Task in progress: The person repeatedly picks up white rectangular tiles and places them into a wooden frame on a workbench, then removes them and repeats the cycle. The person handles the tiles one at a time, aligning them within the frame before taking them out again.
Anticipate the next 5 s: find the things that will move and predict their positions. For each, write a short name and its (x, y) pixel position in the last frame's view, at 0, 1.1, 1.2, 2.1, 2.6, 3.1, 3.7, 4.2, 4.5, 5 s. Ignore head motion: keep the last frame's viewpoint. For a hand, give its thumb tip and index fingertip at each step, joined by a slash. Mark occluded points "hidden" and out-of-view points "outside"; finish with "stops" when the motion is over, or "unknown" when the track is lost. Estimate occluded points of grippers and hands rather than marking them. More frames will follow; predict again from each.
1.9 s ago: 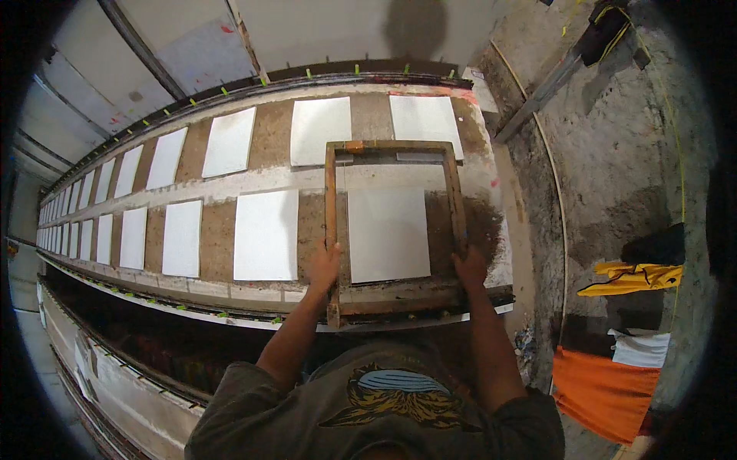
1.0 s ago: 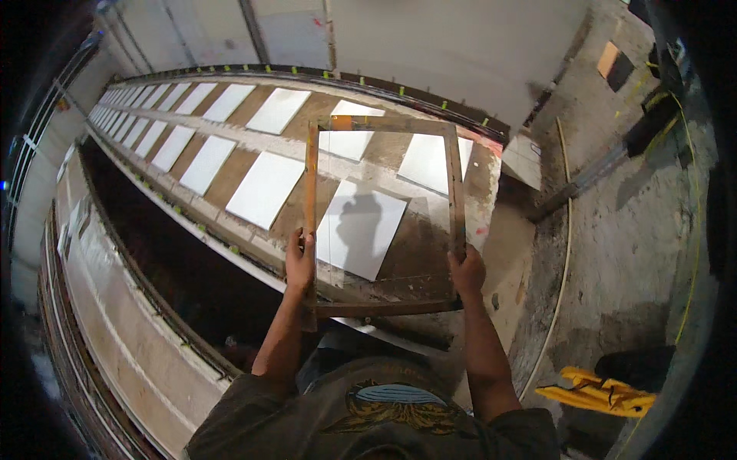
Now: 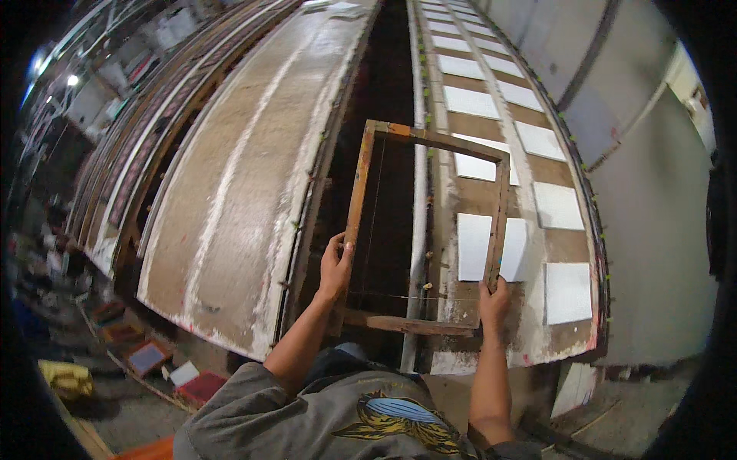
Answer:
wooden frame: (424, 227) (209, 288) (208, 289) (230, 283) (233, 280) (233, 282) (234, 282) (226, 274) stops
left hand: (349, 243)/(348, 236) (206, 344)/(205, 339) (205, 345)/(205, 340) (238, 341)/(236, 343) (238, 336)/(232, 337) (243, 338)/(237, 341) (243, 339)/(235, 343) (253, 231)/(243, 235) (278, 174)/(272, 180) (298, 131)/(293, 137)
right hand: (482, 281)/(493, 278) (272, 242)/(276, 226) (270, 242)/(273, 226) (273, 238)/(272, 226) (271, 232)/(272, 222) (274, 235)/(272, 224) (271, 239)/(272, 226) (264, 207)/(265, 193) (277, 170)/(279, 159) (296, 127)/(298, 120)

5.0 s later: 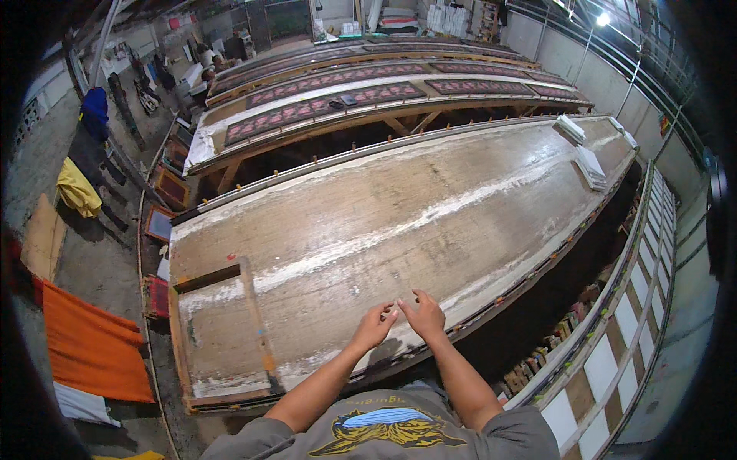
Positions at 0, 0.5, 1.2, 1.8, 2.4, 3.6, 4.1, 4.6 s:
stack of white tiles: (590, 168) (590, 168) (590, 168) (590, 168) (590, 168) (586, 165) (583, 169) (572, 167)
left hand: (397, 312)/(392, 303) (467, 273)/(457, 269) (506, 241)/(498, 240) (536, 225)/(529, 227) (558, 202)/(551, 205) (583, 169)/(575, 171) (579, 175)/(573, 178) (570, 171)/(560, 178)
right hand: (401, 303)/(416, 290) (463, 274)/(470, 263) (503, 239)/(504, 230) (534, 225)/(535, 219) (556, 204)/(554, 200) (591, 174)/(596, 178) (589, 179)/(591, 182) (586, 179)/(580, 174)

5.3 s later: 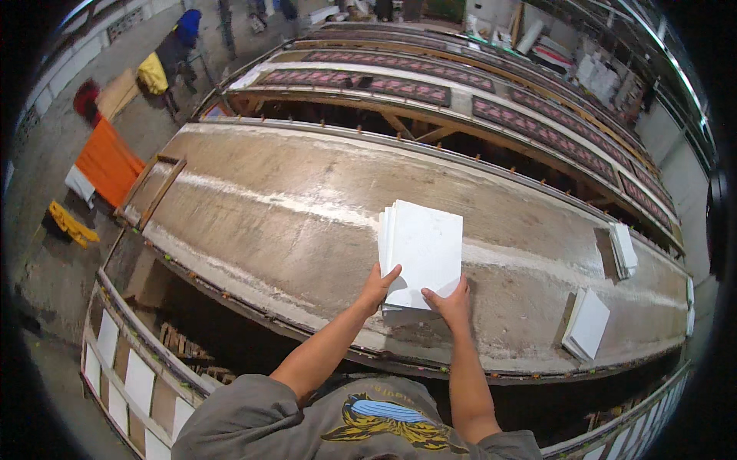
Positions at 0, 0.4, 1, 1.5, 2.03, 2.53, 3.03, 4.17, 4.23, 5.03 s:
stack of white tiles: (423, 255) (358, 243) (277, 220) (227, 213) (217, 178) (252, 135) (264, 128) (258, 130) stops
white rectangular tile: hidden hidden hidden (264, 210) (249, 182) (278, 137) (296, 138) (164, 180) (163, 181) (159, 196)
left hand: (398, 266)/(393, 263) (333, 252)/(340, 256) (263, 228)/(268, 231) (225, 220)/(236, 224) (216, 193)/(223, 194) (245, 165)/(245, 168) (257, 157)/(257, 160) (158, 187)/(160, 183) (155, 188)/(157, 185) (152, 200)/(153, 198)
right hand: (428, 293)/(468, 273) (376, 274)/(412, 251) (320, 243)/(336, 243) (268, 238)/(291, 227) (243, 209)/(263, 204) (273, 160)/(288, 155) (295, 156)/(310, 156) (179, 179)/(186, 177) (176, 180)/(184, 177) (170, 200)/(177, 195)

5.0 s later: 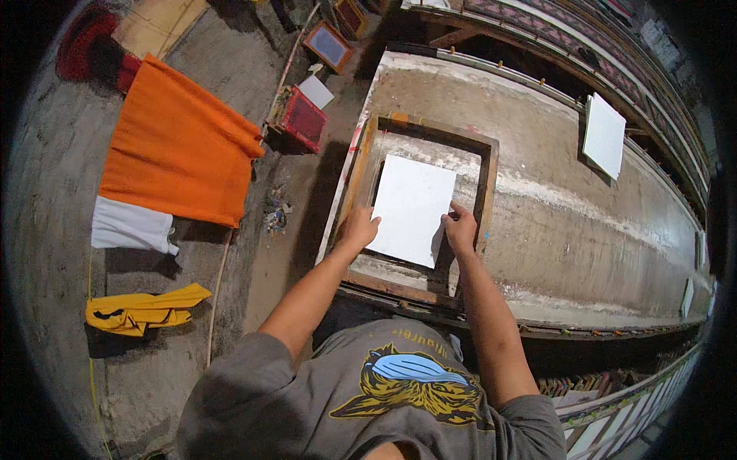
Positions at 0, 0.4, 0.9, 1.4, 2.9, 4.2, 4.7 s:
wooden frame: (415, 209) (415, 209) (415, 209) (415, 209) (415, 209) (509, 224) (523, 235)
left hand: (379, 217)/(372, 210) (378, 215)/(368, 214) (377, 215)/(366, 206) (381, 215)/(367, 208) (384, 206)/(369, 177) (451, 222)/(439, 203) (469, 237)/(459, 217)
right hand: (444, 215)/(452, 202) (441, 215)/(448, 201) (440, 216)/(447, 202) (437, 216)/(447, 202) (452, 217)/(478, 198) (549, 262)/(563, 252) (558, 271)/(570, 262)

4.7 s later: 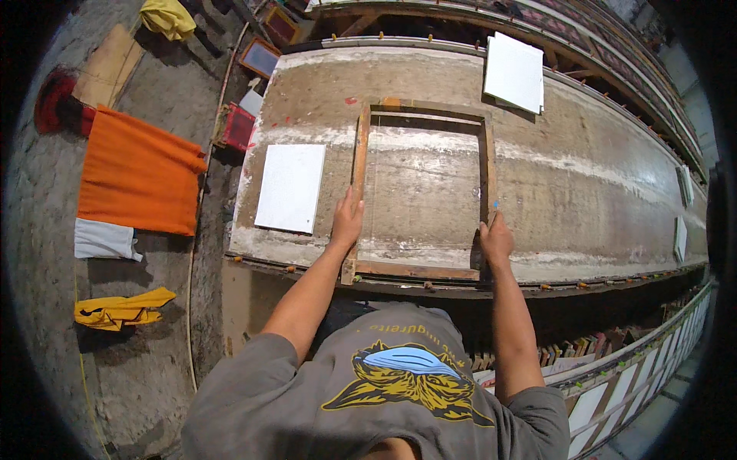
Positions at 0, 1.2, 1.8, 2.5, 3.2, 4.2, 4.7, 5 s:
white rectangular tile: hidden (519, 71) (520, 70) (481, 87) (427, 184) (419, 195) stops
left hand: (361, 202)/(350, 186) (419, 163)/(404, 147) (488, 118)/(474, 113) (441, 99)/(437, 101) (392, 190)/(386, 182) (387, 203)/(379, 202) (388, 210)/(379, 207) (409, 200)/(399, 178)
right hand: (483, 225)/(497, 213) (495, 186)/(507, 188) (526, 112)/(526, 119) (504, 141)/(502, 138) (456, 202)/(462, 197) (448, 210)/(454, 201) (447, 210)/(454, 203) (437, 195)/(450, 179)

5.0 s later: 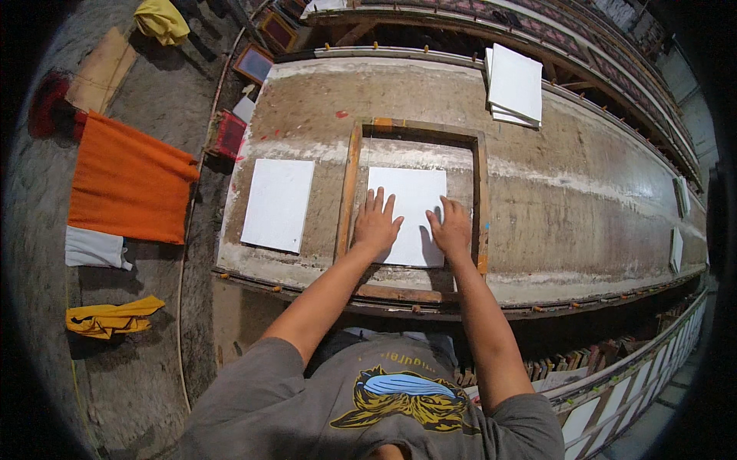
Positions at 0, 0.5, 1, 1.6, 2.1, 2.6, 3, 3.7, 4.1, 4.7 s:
wooden frame: (413, 210) (413, 210) (413, 210) (414, 213) (427, 199) (502, 191) (513, 217) (519, 224) stops
left hand: (401, 219)/(391, 196) (408, 219)/(404, 195) (408, 221)/(403, 195) (355, 228)/(338, 210) (358, 213)/(343, 196) (439, 201)/(426, 185) (460, 226)/(446, 212) (464, 236)/(450, 221) (464, 240)/(451, 223) (474, 178)/(457, 168)
right hand: (430, 215)/(444, 198) (421, 211)/(434, 188) (420, 212)/(433, 189) (472, 246)/(495, 223) (490, 234)/(511, 211) (546, 226)/(561, 210) (552, 241)/(565, 224) (556, 252)/(568, 234) (556, 253)/(568, 237) (544, 173)/(555, 163)

